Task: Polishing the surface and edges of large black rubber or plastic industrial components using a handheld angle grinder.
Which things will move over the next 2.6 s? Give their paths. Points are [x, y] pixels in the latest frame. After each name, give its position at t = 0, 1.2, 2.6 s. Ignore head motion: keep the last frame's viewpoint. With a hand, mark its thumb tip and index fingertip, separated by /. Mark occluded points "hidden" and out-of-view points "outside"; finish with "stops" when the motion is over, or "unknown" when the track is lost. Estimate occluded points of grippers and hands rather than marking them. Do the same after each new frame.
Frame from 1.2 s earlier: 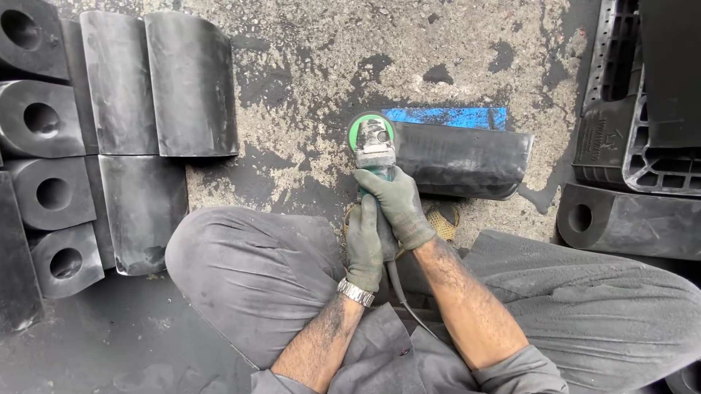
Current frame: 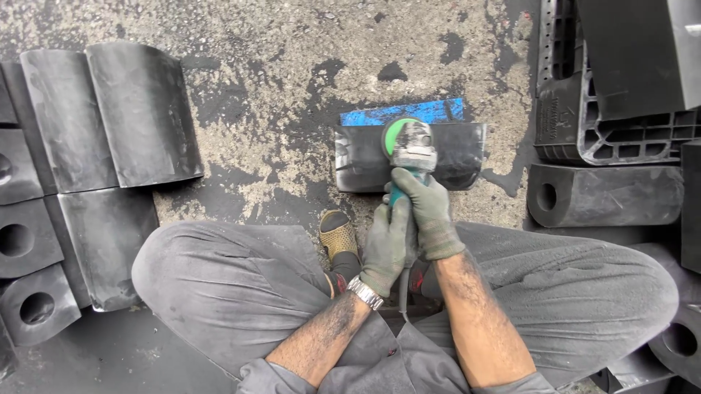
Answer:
teal angle grinder with green disc: [407, 181] [563, 206] [481, 237]
left hand: [401, 201]/[399, 207] [538, 270]/[494, 238] [287, 140]/[299, 143]
right hand: [398, 173]/[398, 172] [588, 198]/[553, 188] [461, 246]/[484, 245]

